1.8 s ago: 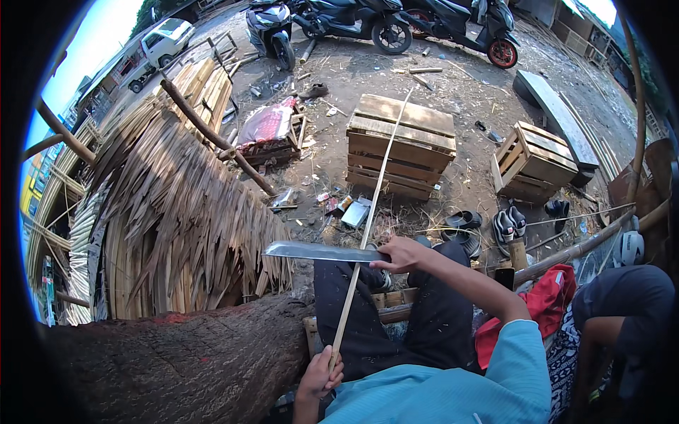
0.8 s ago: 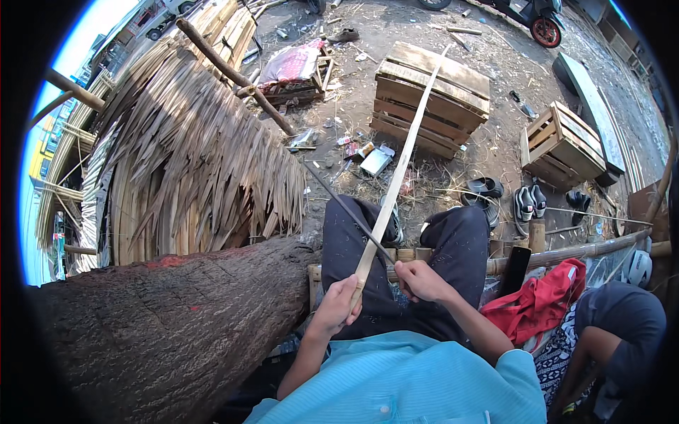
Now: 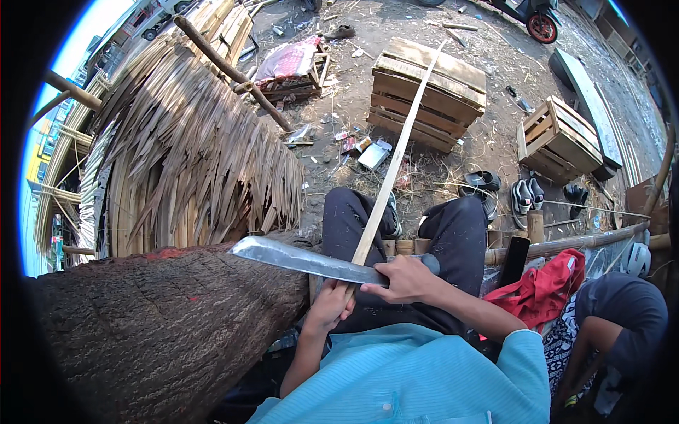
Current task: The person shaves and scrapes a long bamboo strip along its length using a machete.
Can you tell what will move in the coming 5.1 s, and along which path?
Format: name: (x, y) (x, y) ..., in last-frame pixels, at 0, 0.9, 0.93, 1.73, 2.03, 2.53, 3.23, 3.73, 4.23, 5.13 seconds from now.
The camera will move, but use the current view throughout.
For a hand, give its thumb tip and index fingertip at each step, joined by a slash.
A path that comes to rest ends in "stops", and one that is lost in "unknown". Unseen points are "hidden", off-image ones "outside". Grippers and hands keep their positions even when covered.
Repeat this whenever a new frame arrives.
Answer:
machete: (334, 268) (392, 187) (396, 184) (390, 199) (342, 280) (342, 270) (386, 166) (346, 227) (350, 225) (327, 270)
long bamboo strip: (394, 170) (403, 165) (406, 163) (402, 173) (399, 173) (399, 169) (399, 162) (395, 160) (394, 158) (389, 160)
left hand: (346, 269)/(355, 287) (356, 276)/(363, 292) (358, 276)/(365, 292) (357, 279)/(368, 292) (355, 274)/(368, 287) (354, 269)/(365, 282) (352, 266)/(362, 282) (347, 260)/(358, 276) (350, 262)/(360, 277) (345, 267)/(353, 273)
right hand: (367, 280)/(386, 270) (398, 230)/(417, 231) (402, 221)/(420, 227) (402, 234)/(420, 241) (376, 292)/(394, 283) (376, 285)/(393, 275) (395, 201)/(409, 214) (372, 245)/(391, 240) (375, 247)/(393, 250) (356, 288)/(376, 279)

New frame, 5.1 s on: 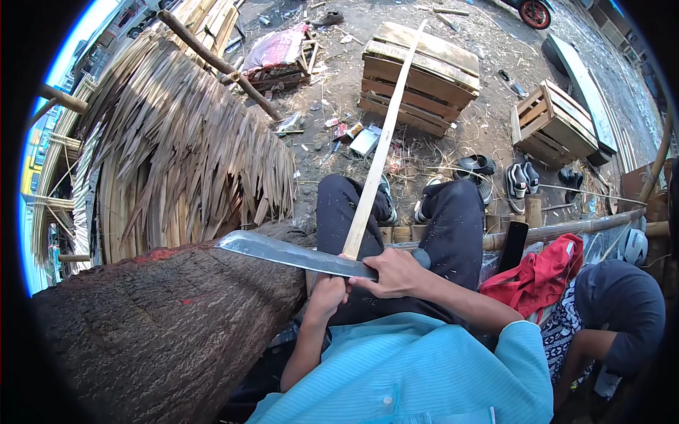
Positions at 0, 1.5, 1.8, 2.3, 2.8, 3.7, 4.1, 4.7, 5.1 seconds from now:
machete: (324, 262) (328, 251) (365, 177) (363, 184) (365, 177) (357, 174) (387, 137) (350, 165) (334, 230)
long bamboo strip: (383, 146) (380, 145) (384, 146) (381, 145) (379, 146) (378, 151) (373, 149) stops
left hand: (341, 257)/(350, 263) (342, 251)/(353, 267) (346, 255)/(358, 273) (343, 260)/(356, 278) (344, 265)/(348, 282) (339, 261)/(351, 281) (333, 272)/(344, 292) (328, 267)/(339, 284) (331, 267)/(342, 287)
right hand: (354, 279)/(374, 268) (362, 261)/(382, 252) (384, 210)/(407, 219) (384, 217)/(407, 222) (385, 210)/(407, 217) (380, 202)/(397, 211) (398, 168)/(413, 181) (378, 192)/(398, 199) (367, 240)/(386, 230)

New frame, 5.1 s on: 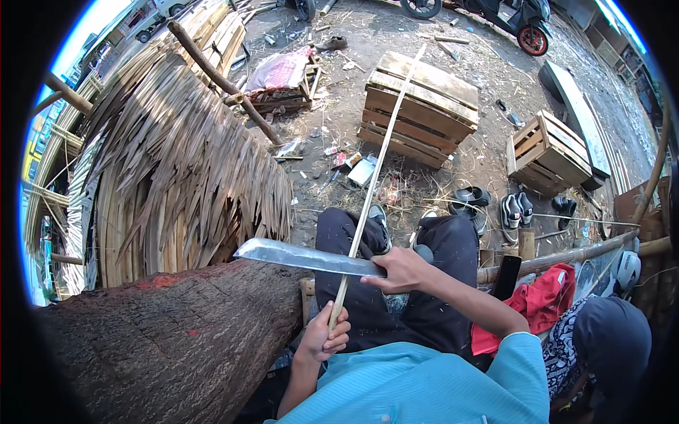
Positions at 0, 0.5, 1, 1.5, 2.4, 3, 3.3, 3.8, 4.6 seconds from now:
machete: (334, 263) (377, 164) (401, 141) (345, 219) (364, 229) (412, 163) (357, 208) (376, 211) (381, 233)
long bamboo strip: (373, 182) (368, 187) (377, 189) (377, 178) (382, 174) (386, 169) (382, 171) (398, 166) (416, 157)
left hand: (331, 299)/(341, 319) (326, 293)/(335, 313) (331, 309)/(343, 329) (331, 298)/(340, 318) (326, 308)/(329, 325) (326, 302)/(333, 322) (331, 310)/(335, 325) (341, 248)/(368, 268) (382, 270)/(380, 279)
right hand: (366, 275)/(385, 264) (387, 189)/(403, 198) (409, 163)/(421, 177) (374, 238)/(387, 234) (388, 224)/(396, 209) (418, 173)/(408, 200) (380, 223)/(391, 227) (400, 232)/(408, 236) (411, 255)/(424, 243)

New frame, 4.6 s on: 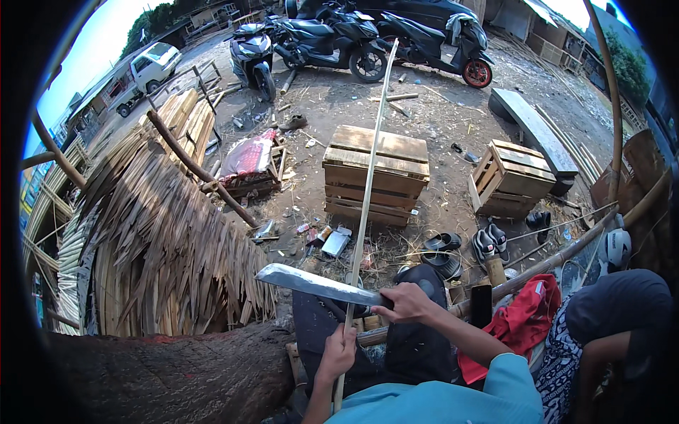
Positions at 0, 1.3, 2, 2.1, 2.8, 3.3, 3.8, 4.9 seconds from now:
machete: (345, 293) (422, 179) (455, 147) (459, 153) (448, 197) (363, 269) (376, 273) (413, 250)
long bamboo strip: (363, 223) (397, 225) (409, 220) (413, 224) (398, 237) (399, 233) (390, 230) (360, 244)
left hand: (351, 323)/(352, 332) (333, 386)/(332, 386) (331, 398)/(332, 397) (328, 400)/(328, 400) (335, 385)/(333, 384) (331, 387)/(328, 388) (339, 374)/(326, 369) (355, 335)/(352, 339)
right hand: (374, 307)/(387, 295) (433, 209)/(443, 214) (454, 167)/(458, 186) (458, 171)/(455, 191) (461, 215)/(454, 243) (391, 285)/(405, 275) (401, 295)/(415, 285) (426, 290)/(429, 297)

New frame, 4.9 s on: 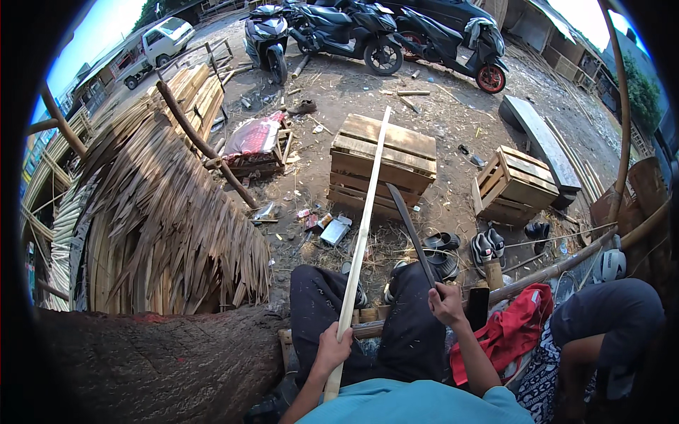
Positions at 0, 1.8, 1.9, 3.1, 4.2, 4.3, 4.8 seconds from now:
machete: (417, 246) (407, 287) (409, 288) (335, 350) (328, 328) (327, 340) (326, 327)
long bamboo strip: (363, 235) (386, 250) (384, 251) (361, 246) (350, 249) stops
left hand: (350, 327)/(347, 331) (387, 346)/(388, 344) (383, 344)/(386, 342) (350, 340)/(360, 345) (333, 342)/(347, 352) (331, 344)/(344, 354) (325, 342)/(337, 352)
right hand: (427, 287)/(428, 295) (413, 318)/(413, 337) (413, 321)/(413, 340) (367, 358)/(380, 342) (361, 338)/(373, 331) (361, 341)/(374, 332) (355, 340)/(370, 331)

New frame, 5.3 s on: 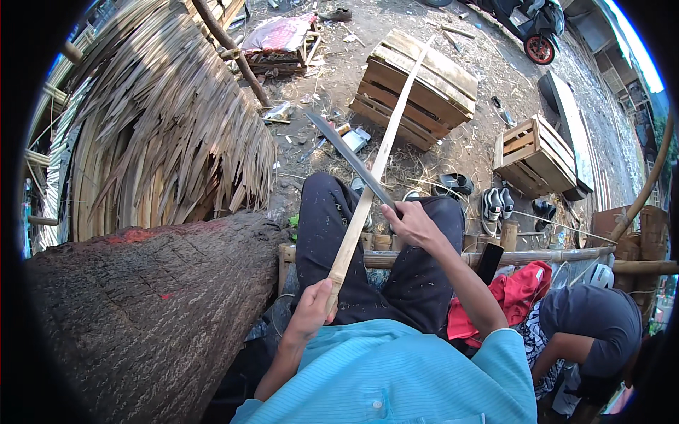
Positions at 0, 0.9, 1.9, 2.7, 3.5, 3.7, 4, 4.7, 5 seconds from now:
machete: (366, 177) (375, 153) (358, 178) (355, 182) (354, 196) (363, 170) (377, 139) (389, 182) (418, 199)
long bamboo strip: (377, 173) (368, 173) (368, 157) (368, 160) (368, 158) (375, 151) (367, 152) (392, 160) (409, 141)
left hand: (331, 277)/(339, 291) (310, 283)/(318, 303) (300, 281)/(313, 307) (309, 297)/(314, 317) (316, 308)/(309, 319) (314, 302)/(311, 315) (308, 303)/(302, 315) (326, 259)/(346, 259) (366, 216)/(379, 230)
right hand: (383, 206)/(396, 217) (386, 183)/(397, 192) (375, 200)/(390, 204) (373, 202)/(389, 201) (385, 208)/(396, 203) (399, 192)/(400, 187) (399, 169)/(402, 167) (405, 210)/(415, 202) (420, 236)/(433, 222)

